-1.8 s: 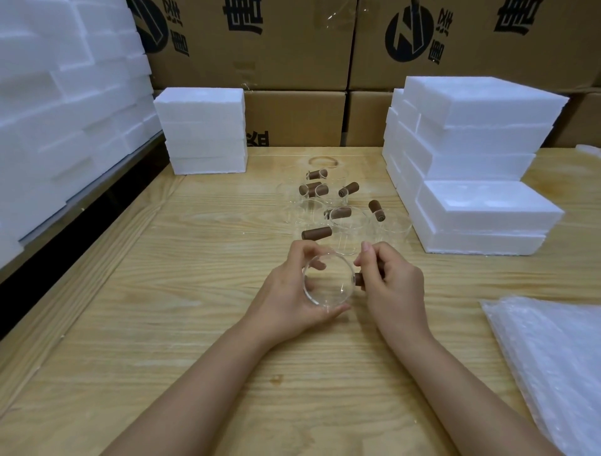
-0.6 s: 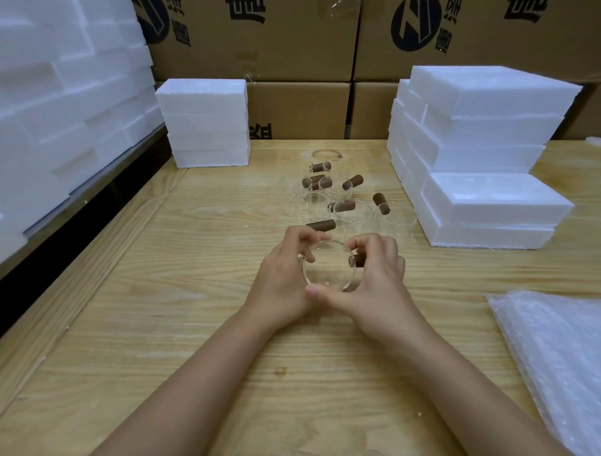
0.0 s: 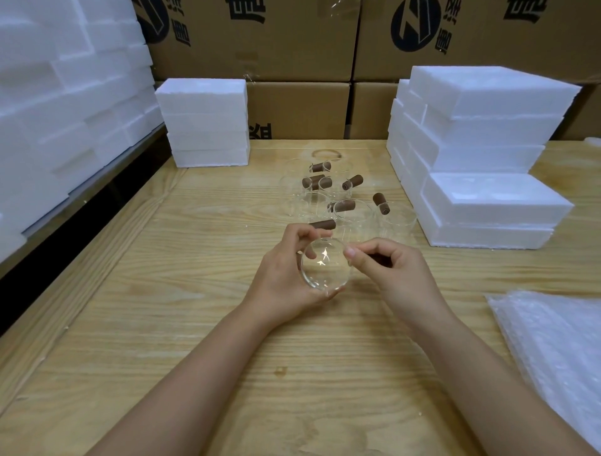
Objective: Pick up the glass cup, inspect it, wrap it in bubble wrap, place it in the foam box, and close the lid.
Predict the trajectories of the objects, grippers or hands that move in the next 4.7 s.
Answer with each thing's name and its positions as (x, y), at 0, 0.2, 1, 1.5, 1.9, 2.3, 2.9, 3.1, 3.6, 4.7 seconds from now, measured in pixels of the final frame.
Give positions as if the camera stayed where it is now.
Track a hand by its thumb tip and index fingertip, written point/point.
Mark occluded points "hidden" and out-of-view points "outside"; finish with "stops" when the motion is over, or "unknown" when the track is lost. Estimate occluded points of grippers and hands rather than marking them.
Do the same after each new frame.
glass cup with wooden handle: (326, 264) (334, 275) (316, 249) (329, 243) (321, 254) (333, 270) (338, 278) (335, 274) (324, 255) (339, 274)
left hand: (347, 288)/(321, 238) (345, 295)/(331, 249) (341, 273)/(306, 230) (349, 295)/(310, 193) (348, 278)/(332, 220) (354, 283)/(341, 237) (354, 285)/(345, 246) (358, 287)/(342, 242) (348, 274)/(333, 229) (350, 282)/(336, 245)
right hand: (342, 252)/(344, 257) (335, 247)/(350, 264) (348, 255)/(344, 233) (374, 232)/(370, 228) (363, 236)/(352, 253) (354, 241)/(349, 261) (329, 252)/(343, 256) (346, 236)/(345, 260) (333, 270)/(328, 246) (316, 245)/(344, 255)

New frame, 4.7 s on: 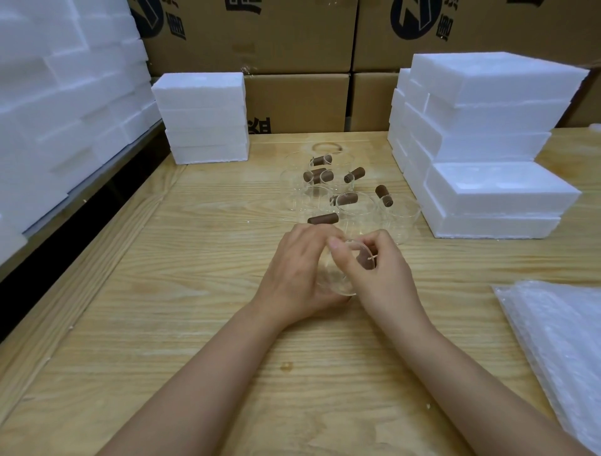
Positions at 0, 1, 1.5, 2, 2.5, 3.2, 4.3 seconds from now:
glass cup with wooden handle: (344, 268) (331, 247) (335, 254) (340, 239) (334, 230) (345, 214) (356, 222)
left hand: (355, 275)/(339, 238) (359, 274)/(337, 209) (364, 281)/(340, 215) (343, 251)/(333, 215) (343, 252)/(318, 213) (336, 234)/(332, 215) (359, 251)/(338, 214)
right hand: (320, 239)/(348, 248) (372, 221)/(354, 249) (374, 225)/(367, 247) (377, 227)/(377, 239) (346, 240)/(345, 240) (380, 220)/(345, 221) (368, 228)/(373, 214)

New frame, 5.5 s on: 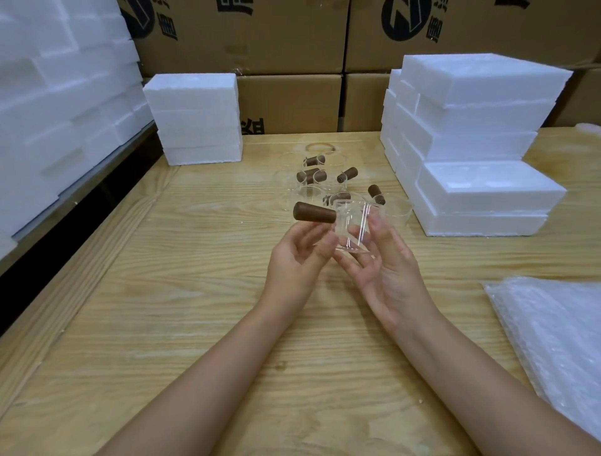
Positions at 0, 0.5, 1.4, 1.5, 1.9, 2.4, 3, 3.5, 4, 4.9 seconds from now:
glass cup with wooden handle: (354, 226) (347, 227) (320, 233) (320, 235) (325, 238) (331, 238) (333, 240) (319, 230) (315, 230) (340, 239)
left hand: (340, 236)/(332, 220) (341, 246)/(338, 224) (341, 243)/(314, 227) (343, 245)/(310, 227) (345, 254)/(313, 218) (352, 256)/(316, 229) (338, 232)/(362, 241) (334, 245)/(326, 209) (328, 259)/(305, 207) (342, 267)/(332, 213)
right hand: (368, 217)/(353, 207) (372, 216)/(349, 212) (364, 233)/(368, 189) (359, 233)/(349, 205) (339, 254)/(359, 267) (366, 224)/(363, 246) (346, 243)/(341, 196) (346, 229)/(327, 224) (368, 225)/(361, 240) (387, 245)/(373, 241)

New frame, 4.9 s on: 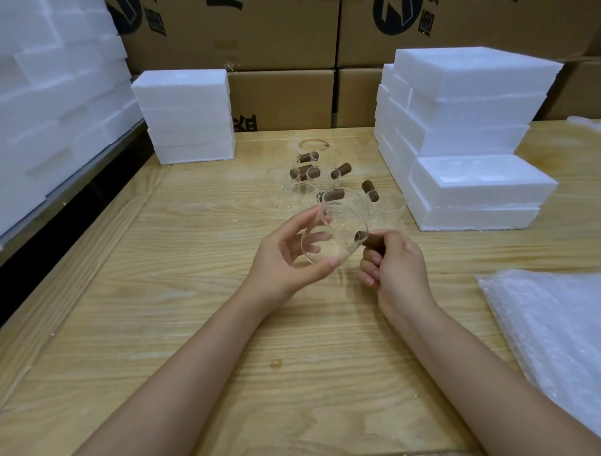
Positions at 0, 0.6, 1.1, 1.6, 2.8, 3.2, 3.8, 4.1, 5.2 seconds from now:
glass cup with wooden handle: (333, 235) (332, 242) (331, 244) (324, 248) (328, 240) (327, 250) (321, 246) stops
bubble wrap bag: (556, 338) (556, 338) (556, 338) (556, 338) (556, 338) (556, 338) (556, 338) (497, 308) (349, 234)
left hand: (336, 264)/(325, 209) (330, 269)/(324, 212) (332, 271)/(321, 217) (329, 275)/(310, 226) (329, 270)/(320, 216) (327, 270)/(316, 223) unknown
right hand: (381, 240)/(367, 237) (384, 228)/(369, 232) (385, 221)/(366, 237) (384, 219)/(368, 228) (383, 222)/(364, 226) (373, 230)/(358, 236) unknown

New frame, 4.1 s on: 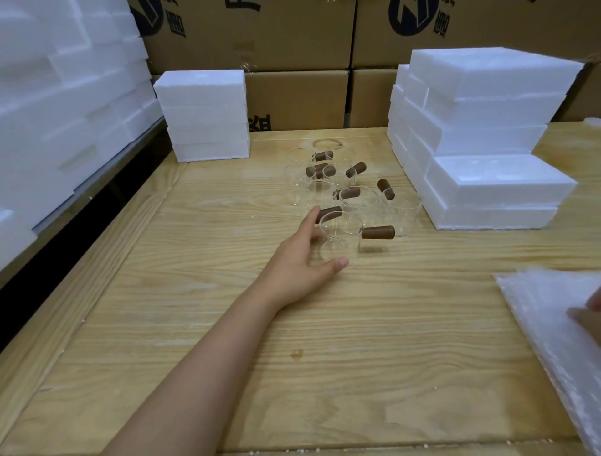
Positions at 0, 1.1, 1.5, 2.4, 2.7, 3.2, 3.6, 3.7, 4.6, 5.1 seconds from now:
glass cup with wooden handle: (341, 236) (341, 236) (341, 237) (342, 239) (366, 214) (325, 249) (315, 258) (314, 260) (359, 216) (355, 217)
bubble wrap bag: (526, 310) (369, 229) (336, 205) (285, 249) (270, 248) (296, 254) (315, 266) (318, 268) (374, 214) (377, 222)

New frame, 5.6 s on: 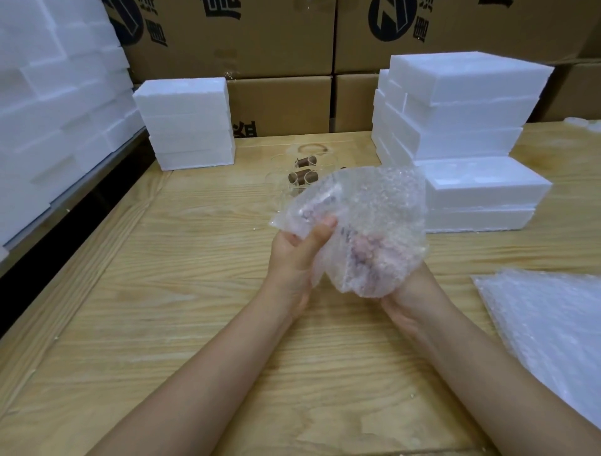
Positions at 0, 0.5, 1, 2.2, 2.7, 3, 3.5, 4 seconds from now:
glass cup with wooden handle: (327, 224) (313, 222) (321, 233) (330, 265) (339, 269) (336, 262) (338, 257) (330, 251)
bubble wrap bag: (359, 228) (351, 224) (353, 217) (341, 261) (346, 270) (339, 262) (338, 257) (331, 250)
left hand: (331, 221)/(332, 205) (332, 218)/(318, 199) (333, 219)/(330, 205) (342, 290)/(345, 241) (354, 277)/(359, 244) (325, 262)/(338, 206) (337, 258)/(348, 223) (317, 252)/(328, 216)
right hand: (354, 235)/(342, 223) (405, 215)/(406, 195) (361, 230)/(353, 223) (351, 250)/(365, 251) (342, 260)/(347, 242) (344, 247)/(327, 245) (339, 243)/(336, 219) (336, 258)/(338, 222)

